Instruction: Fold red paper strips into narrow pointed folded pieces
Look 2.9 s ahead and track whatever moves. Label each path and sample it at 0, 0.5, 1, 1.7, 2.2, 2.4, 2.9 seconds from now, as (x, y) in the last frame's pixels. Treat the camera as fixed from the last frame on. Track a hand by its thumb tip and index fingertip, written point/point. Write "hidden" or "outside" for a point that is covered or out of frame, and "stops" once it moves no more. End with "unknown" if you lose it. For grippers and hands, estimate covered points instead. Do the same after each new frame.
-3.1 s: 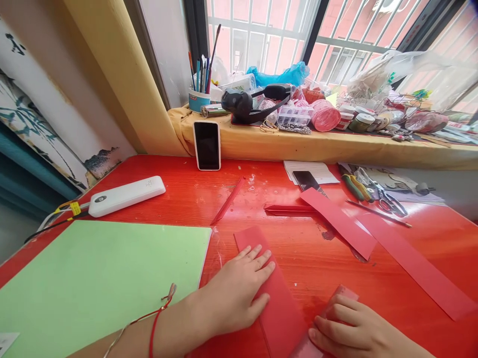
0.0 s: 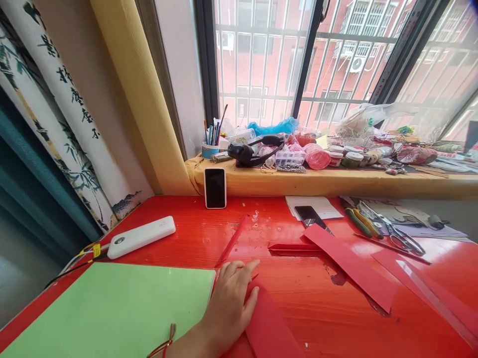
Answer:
creased red paper sheet: (267, 326) (251, 311) (286, 324) (295, 320) (302, 314) (319, 305) (293, 342)
left hand: (250, 285)/(260, 262) (245, 267)/(247, 263) (237, 253)/(246, 249) (251, 260)/(247, 280) (233, 250)/(254, 260) (254, 270)/(256, 271) (255, 301)/(245, 304)

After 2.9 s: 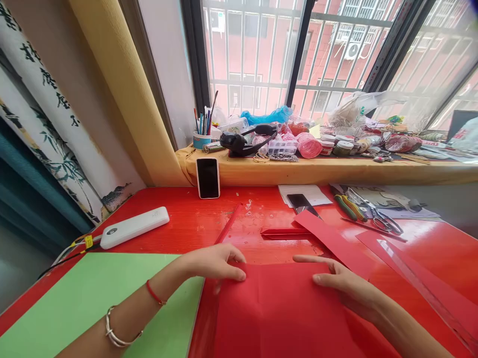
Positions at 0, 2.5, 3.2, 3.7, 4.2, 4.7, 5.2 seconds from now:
creased red paper sheet: (280, 313) hidden hidden (289, 292) (292, 308) stops
clear plastic ruler: (418, 285) (414, 285) (386, 289) (333, 297) (294, 299) stops
right hand: (310, 277)/(291, 258) (400, 261)/(396, 239) unknown

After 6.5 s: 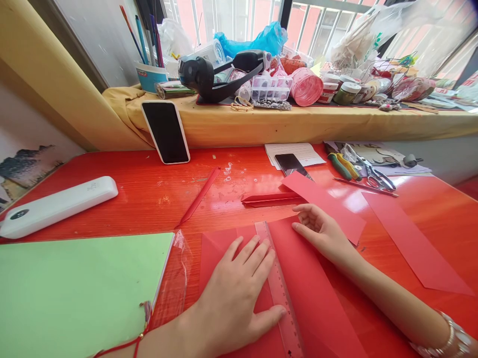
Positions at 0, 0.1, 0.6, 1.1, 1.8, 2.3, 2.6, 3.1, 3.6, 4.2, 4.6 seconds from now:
creased red paper sheet: (275, 291) (275, 292) (277, 293) (275, 292) (276, 292) (276, 295) (271, 301) (269, 307) (272, 306) (274, 309) (270, 325)
clear plastic ruler: (279, 290) (279, 291) (280, 293) (279, 291) (279, 290) (280, 292) (280, 296) (281, 301) (281, 298) (283, 303) (284, 308)
left hand: (287, 310)/(277, 255) (288, 309)/(277, 254) (288, 308)/(276, 255) (289, 309)/(277, 252) (288, 312)/(275, 256) (289, 312)/(276, 259) (287, 311)/(273, 266) (289, 310)/(279, 262) stops
right hand: (292, 223)/(293, 214) (292, 223)/(293, 213) (293, 224)/(293, 213) (290, 229)/(291, 212) (292, 232)/(291, 206) (297, 238)/(287, 216) (293, 247)/(271, 233) (280, 257)/(259, 244) (301, 268)/(279, 253) (302, 279)/(282, 254) (296, 296)/(274, 276)

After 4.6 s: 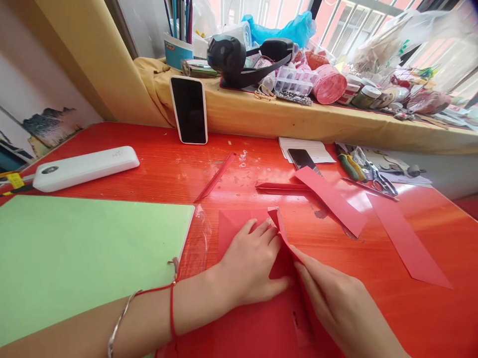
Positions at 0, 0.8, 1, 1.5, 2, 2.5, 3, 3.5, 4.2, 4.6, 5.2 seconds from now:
left hand: (292, 277)/(286, 243) (295, 296)/(288, 242) (287, 293)/(283, 238) (295, 296)/(283, 236) (297, 303)/(284, 241) (303, 310)/(287, 246) (300, 307)/(285, 247) (301, 306)/(285, 247) (300, 305)/(286, 248) (302, 307)/(284, 247) (312, 338)/(284, 248)
right hand: (307, 266)/(284, 252) (322, 300)/(292, 271) (310, 311)/(285, 278) (330, 279)/(318, 256) (327, 298)/(311, 262) (320, 307)/(295, 278) (356, 301)/(351, 259) (359, 309)/(331, 325) (345, 324)/(335, 324) (336, 319)/(328, 322) (335, 326)/(329, 328)

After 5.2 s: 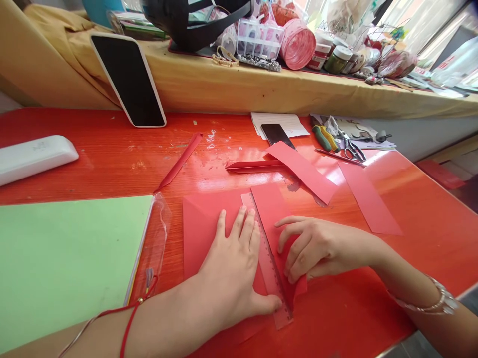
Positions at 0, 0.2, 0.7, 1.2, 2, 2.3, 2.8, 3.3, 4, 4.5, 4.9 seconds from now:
creased red paper sheet: (250, 264) (249, 264) (251, 262) (243, 263) (238, 266) (230, 266) (230, 265) (230, 268) (237, 259) (236, 251) (235, 250)
clear plastic ruler: (267, 261) (267, 260) (267, 259) (266, 258) (267, 260) (267, 259) (265, 260) (241, 266) (221, 262) (223, 255) (221, 253)
red paper strip with diagonal crease: hidden hidden hidden hidden hidden (299, 242) (303, 221) (296, 213) (293, 226) stops
left hand: (283, 302)/(259, 227) (284, 304)/(259, 227) (284, 305)/(260, 229) (283, 303)/(260, 227) (286, 306)/(262, 226) (287, 305)/(262, 227) (290, 306)/(268, 228) (256, 314)/(246, 233) (227, 322)/(225, 234) (225, 309)/(226, 233) (227, 304)/(225, 230)
right hand: (298, 290)/(295, 291) (293, 281)/(288, 286) (298, 254)/(292, 273) (281, 248)/(275, 259) (279, 234)/(273, 241) (300, 237)/(293, 252) (338, 222)/(298, 229) (278, 248)/(252, 241) (236, 216)/(226, 183) (247, 198)/(240, 176) (248, 197)/(243, 176)

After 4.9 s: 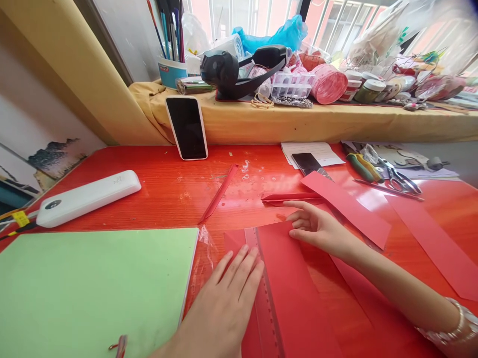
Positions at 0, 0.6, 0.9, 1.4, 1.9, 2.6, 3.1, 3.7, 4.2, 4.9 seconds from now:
creased red paper sheet: (280, 296) (284, 298) (285, 299) (284, 301) (286, 300) (285, 301) (284, 301) (272, 317) (285, 319) (279, 328)
clear plastic ruler: (263, 296) (264, 299) (264, 299) (265, 302) (267, 301) (266, 302) (266, 303) (266, 307) (268, 315) (268, 318)
left hand: outside/(264, 267) outside/(267, 265) outside/(266, 265) outside/(261, 265) outside/(265, 264) outside/(262, 264) outside/(267, 264) outside/(269, 262) outside/(269, 260) outside/(272, 273)
right hand: (290, 232)/(281, 207) (289, 233)/(282, 214) (290, 233)/(281, 214) (289, 234)/(281, 214) (289, 234)/(281, 215) (290, 233)/(281, 216) (286, 233)/(278, 215) (264, 271)/(242, 256) (292, 284)/(273, 253) (286, 328)/(265, 270)

